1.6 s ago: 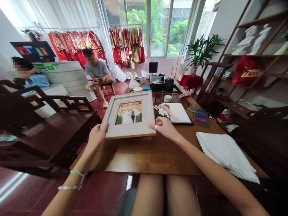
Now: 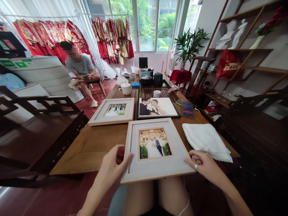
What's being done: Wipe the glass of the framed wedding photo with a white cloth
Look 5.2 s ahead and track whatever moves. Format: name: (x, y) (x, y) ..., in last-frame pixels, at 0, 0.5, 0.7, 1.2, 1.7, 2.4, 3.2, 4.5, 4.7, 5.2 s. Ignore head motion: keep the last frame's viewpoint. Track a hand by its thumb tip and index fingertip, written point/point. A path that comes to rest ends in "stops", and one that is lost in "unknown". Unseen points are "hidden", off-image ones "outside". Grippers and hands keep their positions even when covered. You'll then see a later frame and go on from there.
folded white cloth: (206, 140) (206, 140) (206, 140) (204, 138) (174, 127) (183, 142) (177, 136) (167, 166) (178, 136) (144, 125)
left hand: (132, 153)/(128, 150) (136, 138)/(137, 133) (142, 141)/(142, 135) (139, 143)/(147, 140) (138, 145)/(145, 143) (140, 144)/(145, 133) (139, 142)/(143, 130) (139, 140)/(142, 130) (139, 140)/(143, 130) (140, 140)/(145, 133)
right hand: (183, 159)/(192, 164) (185, 156)/(195, 165) (189, 158)/(195, 165) (203, 147)/(196, 132) (176, 139)/(162, 126) (188, 156)/(171, 142) (181, 151)/(166, 138) (170, 185)/(152, 168) (185, 150)/(169, 139) (149, 133)/(138, 129)

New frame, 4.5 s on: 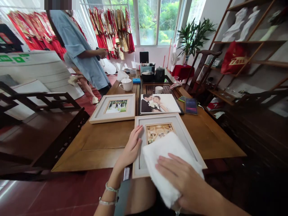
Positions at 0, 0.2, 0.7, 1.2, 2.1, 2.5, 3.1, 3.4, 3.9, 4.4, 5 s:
folded white cloth: (171, 166) (182, 134) (146, 122) (180, 123) (184, 152) (165, 171) (189, 137) (175, 165) (181, 133) (182, 132) (167, 166)
left hand: (141, 138)/(144, 127) (141, 138)/(145, 127) (142, 138)/(148, 131) (142, 138)/(146, 128) (143, 139)/(149, 132) (142, 139)/(148, 130) (141, 140)/(148, 130) (141, 140)/(148, 131) (141, 140)/(148, 131) (141, 140)/(148, 131) (142, 140)/(144, 127)
right hand: (175, 185)/(155, 167) (189, 148)/(172, 137) (152, 131)/(140, 127) (177, 133)/(167, 123) (199, 170)/(172, 157) (168, 198)/(146, 175) (195, 155)/(177, 138) (189, 189)/(161, 171) (186, 149)/(171, 135) (193, 144)/(174, 135) (179, 191)/(153, 171)

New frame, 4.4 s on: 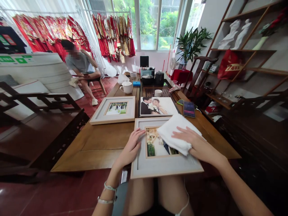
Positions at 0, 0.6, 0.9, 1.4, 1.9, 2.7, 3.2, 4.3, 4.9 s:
folded white cloth: (179, 134) (164, 167) (177, 139) (168, 134) (186, 143) (189, 158) (174, 123) (167, 160) (162, 168)
right hand: (190, 146)/(172, 137) (176, 191)/(151, 171) (185, 154)/(168, 141) (175, 149)/(159, 139) (201, 159)/(180, 149) (210, 177)/(180, 162) (180, 134)/(168, 123) (177, 183)/(155, 163) (179, 191)/(150, 173)

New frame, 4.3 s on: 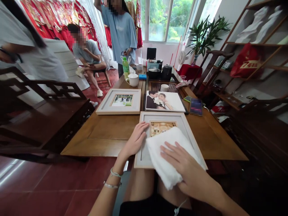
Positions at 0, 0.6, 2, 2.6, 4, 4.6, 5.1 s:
folded white cloth: (172, 154) (166, 161) (181, 119) (177, 163) (183, 123) (196, 158) (183, 119)
right hand: (180, 177)/(159, 156) (182, 185)/(154, 165) (182, 129)/(170, 120) (196, 185)/(167, 166) (190, 137)/(174, 124) (216, 179)/(188, 159) (186, 129)/(178, 120)

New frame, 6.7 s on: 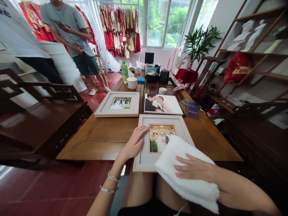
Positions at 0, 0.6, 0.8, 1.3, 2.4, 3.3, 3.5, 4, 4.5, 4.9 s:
folded white cloth: (187, 170) (164, 160) (162, 168) (156, 162) (182, 121) (170, 128) (166, 140) (177, 132) (180, 144) (181, 134)
right hand: (213, 190)/(182, 177) (167, 184)/(149, 163) (173, 196)/(148, 177) (174, 179)/(147, 172) (185, 132)/(171, 121) (169, 139)/(160, 127) (165, 158)/(154, 141) (183, 145)/(168, 136) (192, 160)/(174, 147) (192, 147)/(177, 138)

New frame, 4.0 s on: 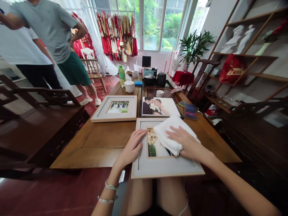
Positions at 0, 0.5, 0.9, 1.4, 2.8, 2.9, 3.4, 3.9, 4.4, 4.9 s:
folded white cloth: (176, 135) (179, 148) (179, 137) (185, 143) (177, 126) (176, 127) (174, 154) (160, 165) (160, 177) (171, 123)
right hand: (181, 148)/(167, 139) (191, 164)/(172, 151) (191, 150)/(175, 142) (199, 161)/(179, 147) (181, 140)/(169, 126) (178, 142)/(166, 127) (187, 174)/(164, 156) (171, 188)/(147, 172) (179, 201)/(149, 184) (176, 133)/(164, 125)

